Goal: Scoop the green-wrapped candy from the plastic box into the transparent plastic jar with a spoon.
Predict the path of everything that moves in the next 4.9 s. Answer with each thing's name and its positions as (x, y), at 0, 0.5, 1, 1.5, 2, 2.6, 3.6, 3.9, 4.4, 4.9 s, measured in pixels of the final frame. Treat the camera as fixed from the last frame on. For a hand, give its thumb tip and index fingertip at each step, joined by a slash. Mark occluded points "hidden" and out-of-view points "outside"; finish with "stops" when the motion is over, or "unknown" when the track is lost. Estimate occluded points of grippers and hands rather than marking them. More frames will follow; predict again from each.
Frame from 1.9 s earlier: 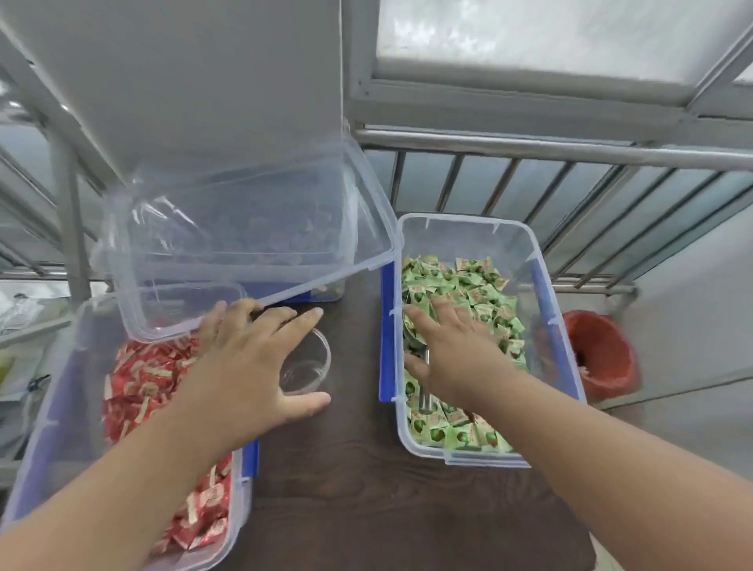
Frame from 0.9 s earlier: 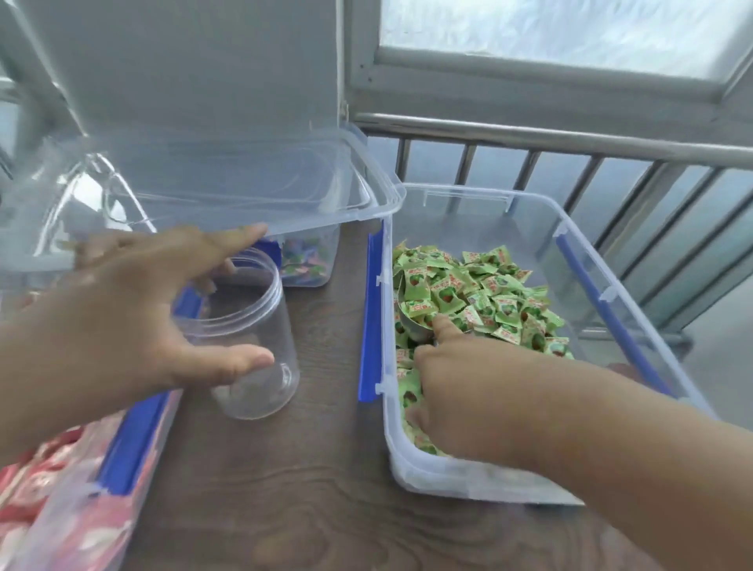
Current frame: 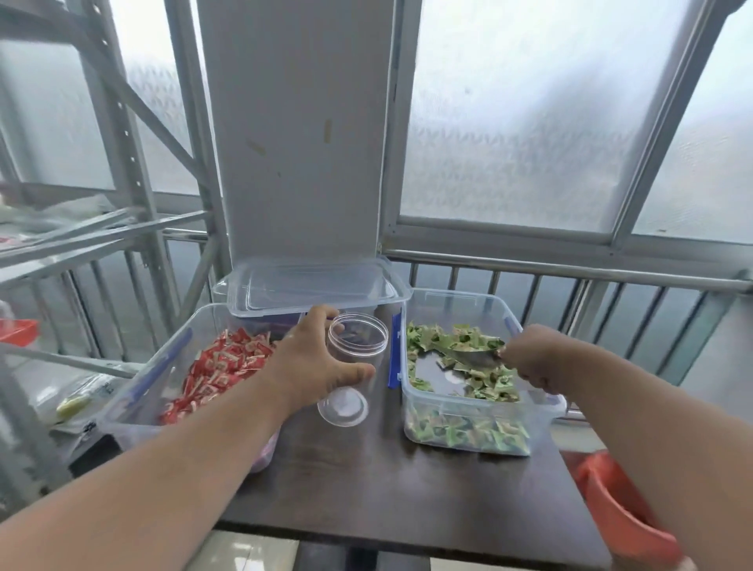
transparent plastic jar: (351, 369) (380, 387) (386, 391) (365, 414) (356, 419) (368, 395) (368, 389) (367, 393) stops
metal scoop: (474, 354) (510, 356) (468, 324) (436, 345) (463, 342) (479, 367) (439, 346) (461, 330) (441, 342) (424, 339)
left hand: (376, 373)/(339, 311) (418, 390)/(377, 320) (423, 394)/(386, 325) (400, 421)/(372, 353) (385, 419)/(344, 361) (391, 428)/(360, 379) (390, 424)/(356, 391) (391, 427)/(357, 387) (388, 439)/(354, 383) (379, 438)/(349, 370)
right hand: (517, 357)/(517, 369) (558, 369)/(566, 387) (526, 318)/(545, 346) (480, 306)/(501, 324) (511, 332)/(516, 342) (514, 348)/(522, 351) (466, 355)/(464, 359) (479, 335)/(487, 356) (477, 329)/(507, 361) (432, 301)/(486, 301)

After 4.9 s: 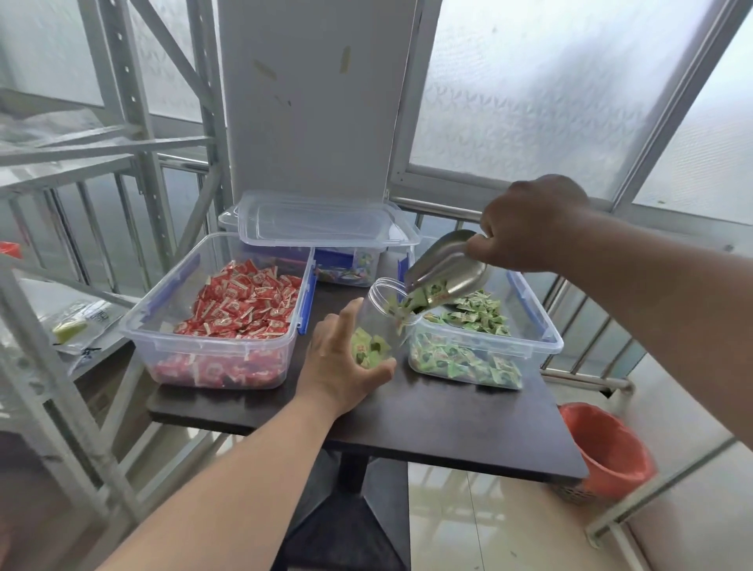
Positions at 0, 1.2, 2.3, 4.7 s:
transparent plastic jar: (379, 325) (373, 314) (377, 313) (378, 309)
metal scoop: (446, 271) (458, 300) (470, 269) (471, 277)
left hand: (391, 364)/(364, 301) (372, 348)/(349, 295) (381, 350)/(349, 296) (390, 350)/(358, 288)
right hand: (459, 233)/(511, 237) (497, 304)/(498, 310) (513, 283)/(510, 305) (501, 297)/(507, 315)

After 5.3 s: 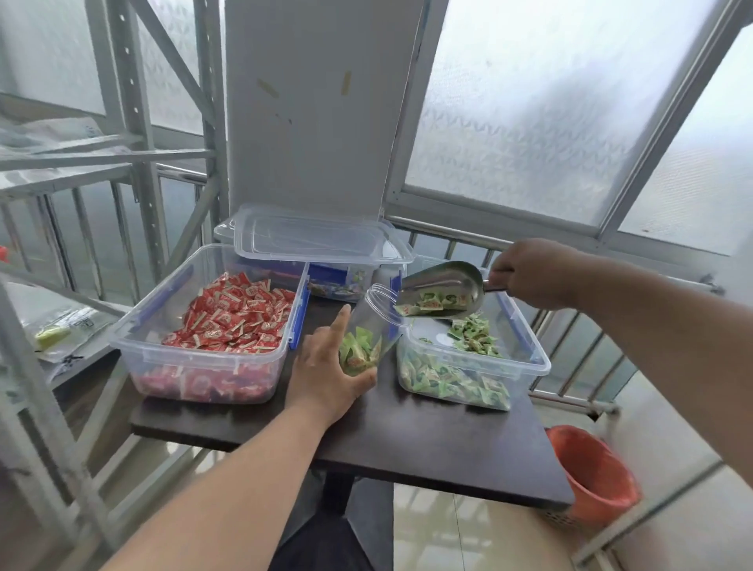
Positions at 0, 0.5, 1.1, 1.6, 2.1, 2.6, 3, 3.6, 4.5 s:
metal scoop: (444, 291) (417, 273) (494, 303) (457, 323) (460, 331) (425, 297) (425, 292) (429, 301) (444, 290)
right hand: (496, 275)/(499, 289) (459, 260)/(467, 266) (517, 313)/(505, 306) (486, 321)/(485, 327) (494, 319)/(493, 324) (448, 321)/(446, 321) (452, 304)/(446, 305) (433, 330)/(442, 322) (476, 295)/(488, 317)

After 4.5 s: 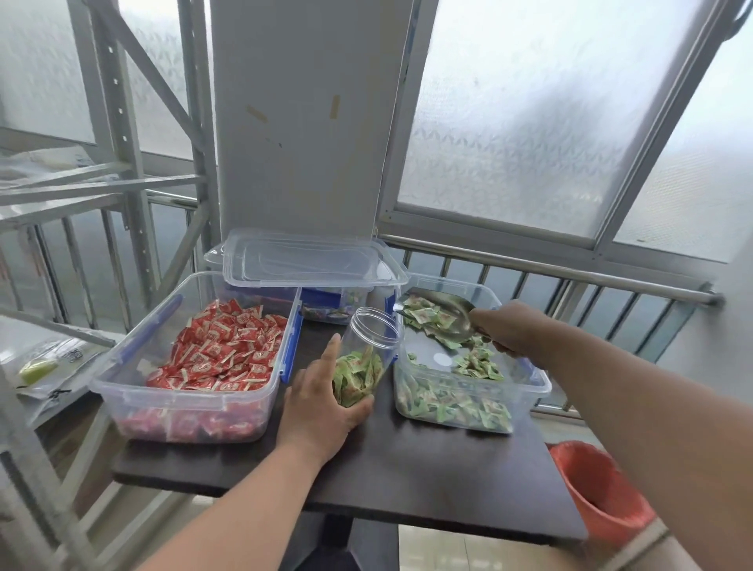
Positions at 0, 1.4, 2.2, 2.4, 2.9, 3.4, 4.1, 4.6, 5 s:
transparent plastic jar: (364, 356) (362, 351) (361, 348) (361, 348) (358, 347) (355, 348) (356, 352) (354, 350) (350, 347)
metal scoop: (439, 314) (464, 326) (437, 323) (433, 325) (420, 331) (424, 340) (440, 312) (396, 301) (391, 297)
left hand: (371, 394)/(331, 329) (364, 392)/(328, 347) (361, 383)/(328, 334) (362, 383)/(329, 334) (362, 384)/(329, 336) (362, 385)/(327, 339) (364, 390)/(328, 344) (357, 391)/(325, 341) (352, 387)/(322, 336)
right hand: (472, 319)/(486, 341) (504, 343)/(503, 346) (469, 346)/(467, 349) (470, 345)/(466, 346) (441, 347)/(447, 362) (446, 337)/(458, 357) (469, 304)/(499, 339) (407, 277)/(464, 280) (401, 272)/(454, 267)

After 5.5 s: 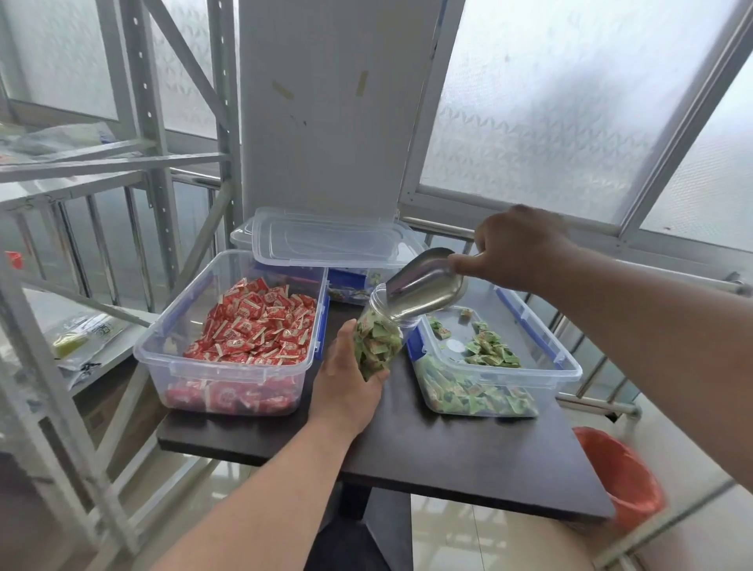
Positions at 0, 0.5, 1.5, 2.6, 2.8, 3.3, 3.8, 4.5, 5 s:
metal scoop: (425, 285) (470, 317) (436, 311) (468, 284) (466, 287) (424, 272) (449, 241) (477, 315) (445, 300)
left hand: (384, 369)/(356, 320) (382, 366)/(357, 309) (377, 359)/(359, 302) (381, 366)/(359, 309) (384, 366)/(361, 309) (389, 370)/(362, 315) (390, 367)/(359, 315) (383, 363)/(354, 308) (384, 358)/(350, 305)
right hand: (443, 258)/(500, 262) (494, 303)/(533, 316) (461, 336)/(457, 328) (518, 289)/(518, 302) (529, 272)/(527, 288) (485, 243)/(470, 250) (511, 238)/(505, 237) (531, 318)/(527, 314) (458, 296)/(466, 294)

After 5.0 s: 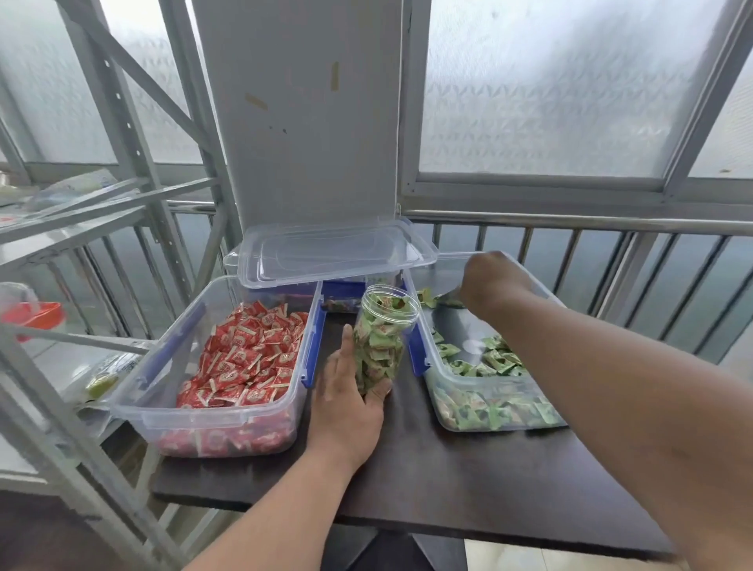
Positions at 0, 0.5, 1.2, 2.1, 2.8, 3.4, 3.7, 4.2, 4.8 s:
metal scoop: (451, 299) (443, 303) (442, 303) (451, 275) (466, 288) (421, 270) (398, 260) (477, 281) (448, 323)
right hand: (464, 293)/(474, 290) (459, 295)/(463, 309) (470, 324)/(469, 315) (479, 297)/(478, 287) (523, 312)/(513, 298) (491, 265)/(466, 256) (472, 248)/(443, 237) (526, 313)/(517, 317) (514, 335)/(487, 338)

